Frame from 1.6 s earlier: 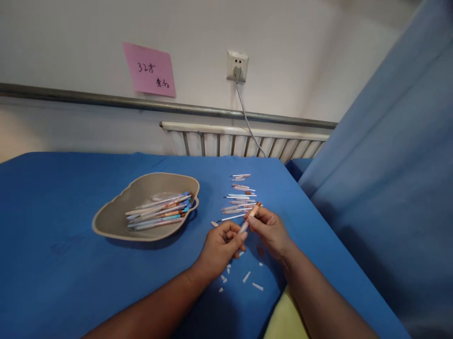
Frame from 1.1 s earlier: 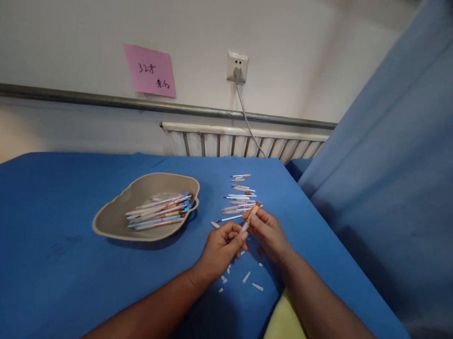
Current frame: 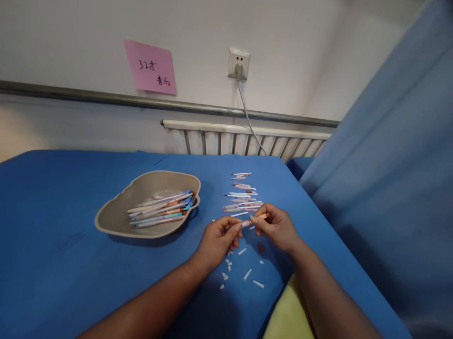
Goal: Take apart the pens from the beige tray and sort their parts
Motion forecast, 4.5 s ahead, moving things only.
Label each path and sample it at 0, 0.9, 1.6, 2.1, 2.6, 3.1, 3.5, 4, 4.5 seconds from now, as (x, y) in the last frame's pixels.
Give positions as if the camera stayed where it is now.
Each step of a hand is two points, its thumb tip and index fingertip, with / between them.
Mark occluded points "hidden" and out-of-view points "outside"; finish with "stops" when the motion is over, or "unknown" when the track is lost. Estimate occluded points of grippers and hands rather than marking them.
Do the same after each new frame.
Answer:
orange and white pen: (251, 221) (240, 224) (241, 221) (243, 224) (241, 221) (240, 220) (241, 222) (231, 211) (231, 210)
left hand: (245, 226)/(243, 229) (243, 225)/(240, 224) (241, 221)/(237, 224) (246, 226)/(243, 226) (244, 223)/(241, 229) (244, 225)/(241, 221) (243, 225)/(242, 221) (236, 213)/(234, 211) (234, 215)/(232, 212)
right hand: (251, 219)/(257, 222) (246, 218)/(248, 226) (244, 224)/(247, 221) (253, 212)/(250, 214) (259, 221)/(265, 230) (259, 227)/(258, 227) (267, 214)/(260, 212) (254, 243)/(254, 241) (244, 253)/(239, 252)

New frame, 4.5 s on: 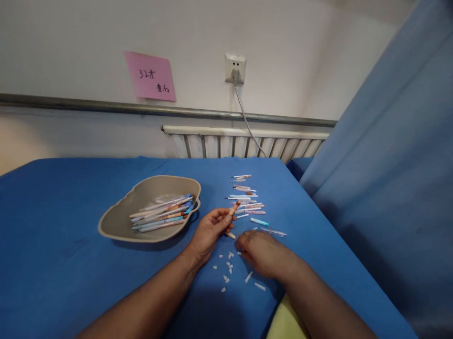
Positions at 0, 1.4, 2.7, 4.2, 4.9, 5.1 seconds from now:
orange and white pen: (231, 213) (240, 223) (237, 220) (242, 225) (246, 226) (246, 226)
brown pen clip cap: (260, 246) (260, 246) (260, 246) (257, 213) (255, 210) (255, 209)
small white pen plunger: (240, 252) (255, 218) hidden hidden hidden hidden
left hand: (234, 217)/(233, 214) (241, 228)/(239, 223) (239, 224)/(238, 222) (245, 227)/(243, 228) (248, 231)/(250, 233) (247, 230)/(248, 231)
right hand: (245, 255)/(240, 255) (260, 218)/(255, 220) (254, 222)/(262, 230) (263, 209)/(263, 207) (258, 210)/(258, 209) (263, 207)/(255, 208)

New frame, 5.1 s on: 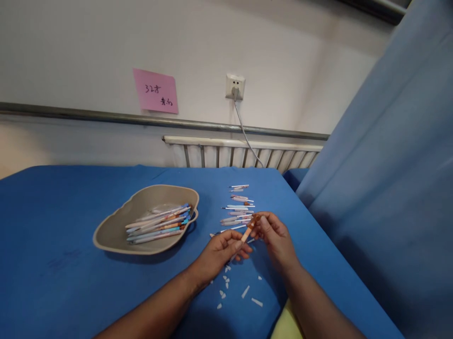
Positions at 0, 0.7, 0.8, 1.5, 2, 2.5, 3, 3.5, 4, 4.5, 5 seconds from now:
orange and white pen: (244, 237) (179, 225) (168, 223) (160, 219) (167, 217) hidden hidden hidden hidden hidden hidden
brown pen clip cap: (253, 220) (200, 211) (189, 211) (178, 213) (181, 212) hidden hidden hidden hidden hidden hidden
white ink refill: (232, 228) (232, 228) (232, 228) (232, 228) (232, 228) (232, 228) (232, 228) (227, 232) (246, 219) (257, 227) (251, 231)
left hand: (245, 242)/(246, 243) (178, 233)/(180, 232) (165, 229)/(166, 228) (151, 222)/(153, 223) (158, 216)/(168, 210) (209, 253)/(218, 251) (207, 249)/(215, 245) (215, 254)/(227, 247) (222, 254)/(227, 251) (224, 251)/(226, 250) (223, 256)/(226, 253)
right hand: (261, 218)/(254, 219) (261, 223)/(250, 227) (259, 225)/(249, 229) (258, 225)/(247, 229) (276, 211)/(270, 214) (269, 228)/(271, 231) (265, 226)/(265, 227) (237, 241)/(229, 234) (248, 230)/(244, 224) (257, 225)/(251, 221) (245, 232)/(244, 226)

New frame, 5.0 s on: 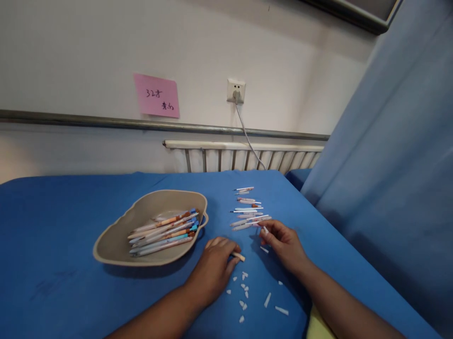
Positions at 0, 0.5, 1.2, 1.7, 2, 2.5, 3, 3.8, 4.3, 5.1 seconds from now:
beige lower pen barrel: (238, 255) (240, 256) (237, 253) (237, 256) (238, 257) (243, 266) (240, 271) (239, 269) (235, 262) (235, 263)
white ink refill: (266, 231) (267, 231) (270, 232) (268, 235) (269, 235) (258, 248) (251, 247) (250, 241) (245, 234) (245, 234)
left hand: (239, 260)/(243, 256) (242, 258)/(247, 259) (242, 253)/(246, 253) (246, 254)/(247, 258) (247, 256)/(248, 259) (252, 262)/(253, 263) (252, 260)/(248, 259) (249, 256)/(249, 249) (244, 247)/(243, 240) (245, 247)/(245, 241)
right hand: (262, 231)/(259, 226) (267, 227)/(261, 232) (272, 226)/(268, 230) (272, 228)/(268, 233) (271, 230)/(267, 235) (261, 248)/(256, 233) (262, 247)/(253, 232) (283, 221)/(280, 222) (289, 252)/(284, 246) (292, 254)/(291, 252)

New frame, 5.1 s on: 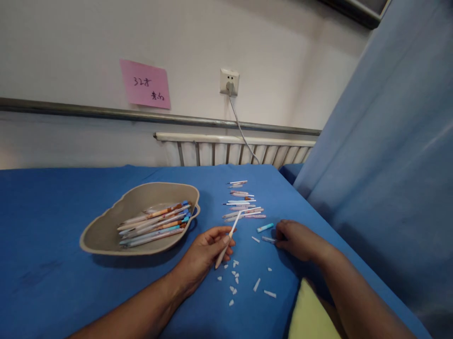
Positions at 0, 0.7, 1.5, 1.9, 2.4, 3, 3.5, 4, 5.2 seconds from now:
beige lower pen barrel: (223, 251) (227, 250) (231, 255) (230, 256) (229, 259) (228, 259) (228, 261) (229, 257) (224, 248)
white ink refill: (234, 224) (242, 236) (247, 247) (244, 248) (242, 252) hidden hidden hidden (240, 236)
pink patterned upper pen barrel: (273, 240) (264, 222) (263, 236) (254, 242) (253, 246) (252, 248) (252, 250) (253, 244) (248, 224)
left hand: (234, 237)/(235, 232) (239, 247)/(241, 240) (242, 257)/(245, 254) (240, 259)/(243, 254) (241, 259)/(243, 254) (238, 262)/(242, 257) (237, 263)/(244, 261) (241, 256)/(241, 257) (237, 245)/(236, 246)
right hand: (280, 244)/(280, 242) (270, 213)/(273, 222) (259, 234)/(263, 238) (251, 249)/(251, 247) (252, 251)/(252, 251) (250, 250)/(252, 252) (248, 251)/(253, 256) (255, 243)/(257, 247) (271, 231)/(265, 224)

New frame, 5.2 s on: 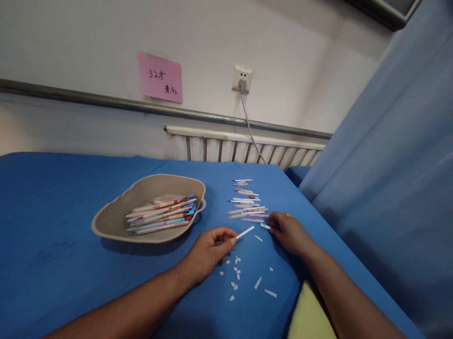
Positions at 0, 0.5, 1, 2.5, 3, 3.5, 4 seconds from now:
beige lower pen barrel: (228, 243) (229, 243) (227, 243) (231, 255) (233, 257) (232, 256) (228, 246)
light blue upper pen barrel: (266, 226) (272, 226) (263, 226) (243, 252) (244, 252) (251, 250) (253, 242)
left hand: (241, 241)/(239, 242) (240, 242)/(240, 243) (239, 242)/(239, 244) (239, 259)/(244, 259) (240, 261)/(244, 254) (243, 261)/(245, 253) (244, 247)/(234, 250)
right hand: (274, 231)/(268, 223) (274, 231)/(272, 226) (267, 229)/(268, 230) (247, 249)/(249, 257) (245, 255)/(248, 260) (243, 258)/(245, 254) (250, 246)/(251, 249)

